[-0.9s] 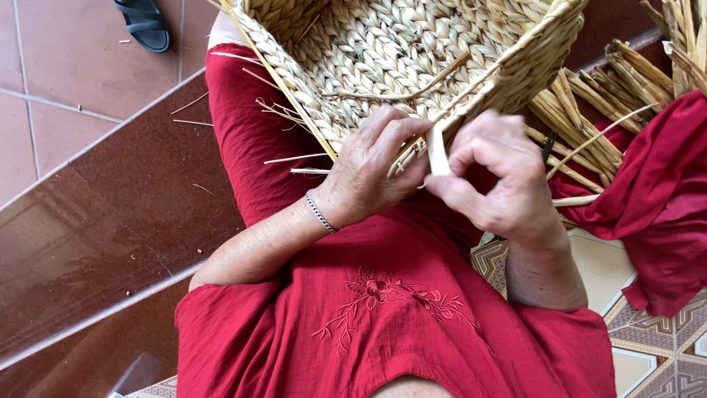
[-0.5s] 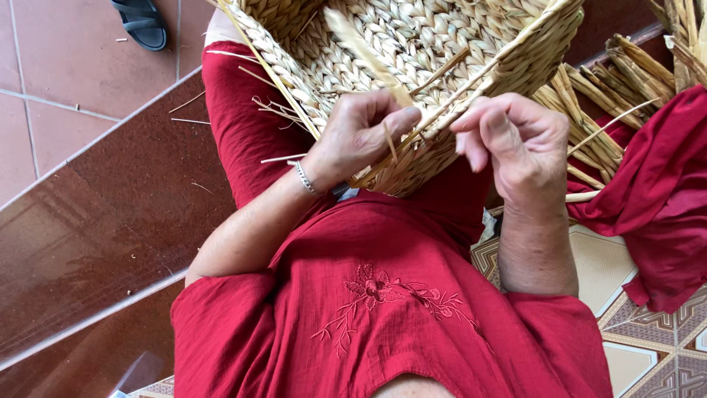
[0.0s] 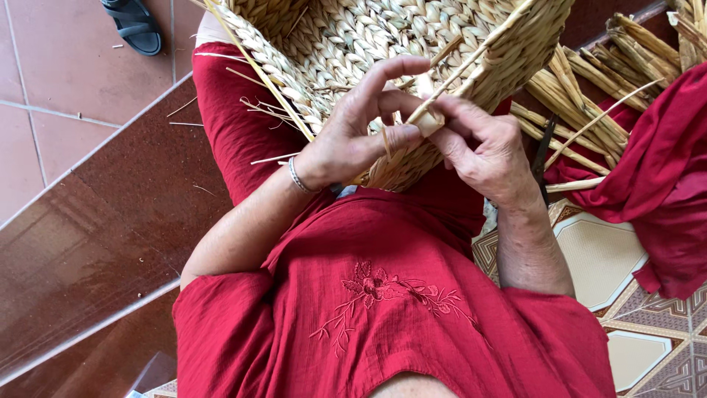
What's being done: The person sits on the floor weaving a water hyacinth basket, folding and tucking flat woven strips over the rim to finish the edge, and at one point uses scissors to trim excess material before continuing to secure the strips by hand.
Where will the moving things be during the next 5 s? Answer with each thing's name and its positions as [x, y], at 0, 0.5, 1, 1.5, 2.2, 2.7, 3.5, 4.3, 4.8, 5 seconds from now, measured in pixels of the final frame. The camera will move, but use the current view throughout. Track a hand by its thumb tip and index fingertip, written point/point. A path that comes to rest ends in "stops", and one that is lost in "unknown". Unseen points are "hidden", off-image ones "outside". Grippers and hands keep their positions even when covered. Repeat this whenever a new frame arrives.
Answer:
woven water hyacinth basket: [392, 61] [393, 74] [390, 86] [399, 89] [409, 79] [428, 89] [462, 101] stops
short flat hyacinth strip: [426, 114] [449, 138] [442, 128] [448, 132] [468, 141] stops
long thin dried hyacinth stalk: hidden hidden hidden hidden [556, 87] [579, 87] [511, 137] [654, 278] [679, 214] [679, 214]
thick dried hyacinth stalk: hidden hidden hidden hidden hidden hidden hidden [616, 140] [548, 111] [541, 100]
left hand: [416, 133]/[422, 70] [377, 146]/[394, 134] [388, 152]/[384, 145] [384, 163]/[388, 130] [371, 136]/[374, 133] [357, 122]/[374, 96] [391, 125]/[379, 89] [432, 234]/[452, 223] [421, 220]/[442, 215] [402, 208]/[415, 205]
right hand: [436, 130]/[434, 105] [456, 151]/[486, 160] [452, 131]/[470, 132] [458, 118]/[472, 118] [562, 112]/[565, 108] [600, 106]/[591, 103] [517, 149]/[521, 136] [664, 266]/[659, 249] [575, 144]/[576, 139] [573, 127]/[569, 123]

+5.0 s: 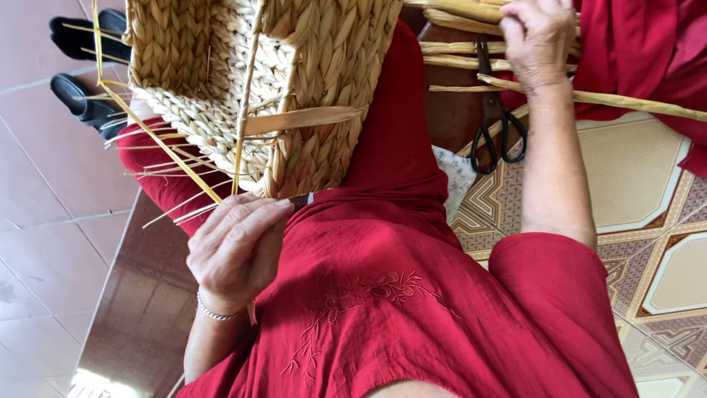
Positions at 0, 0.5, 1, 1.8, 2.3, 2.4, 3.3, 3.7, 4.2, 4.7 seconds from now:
woven water hyacinth basket: [260, 83] [260, 83] [260, 83] [305, 30] [307, 24] [307, 24] [296, 20] [264, 38] [281, 30] [221, 27]
short flat hyacinth strip: [302, 118] [302, 118] [302, 118] [286, 45] [288, 46] [285, 41] [295, 48] stops
thick dried hyacinth stalk: [470, 9] [421, 92] [381, 71] [341, 44] [364, 37] [356, 36] [343, 50] [365, 23] [348, 27] [282, 64]
left hand: [284, 204]/[279, 200] [255, 140]/[223, 110] [238, 104]/[185, 67] [291, 53]/[282, 45] [247, 76]/[242, 60] [257, 65]/[243, 64] [300, 65]/[310, 60] [291, 102]/[275, 74] [330, 74]/[296, 52] [207, 66]/[207, 59]
right hand: [519, 20]/[512, 19] [458, 71]/[463, 56] [423, 63]/[428, 61] [340, 55]/[346, 37] [377, 42]/[387, 26] [368, 39]/[375, 21] [348, 118]/[357, 93] [428, 126]/[434, 120] [359, 51]/[363, 9] [315, 102]/[286, 67]

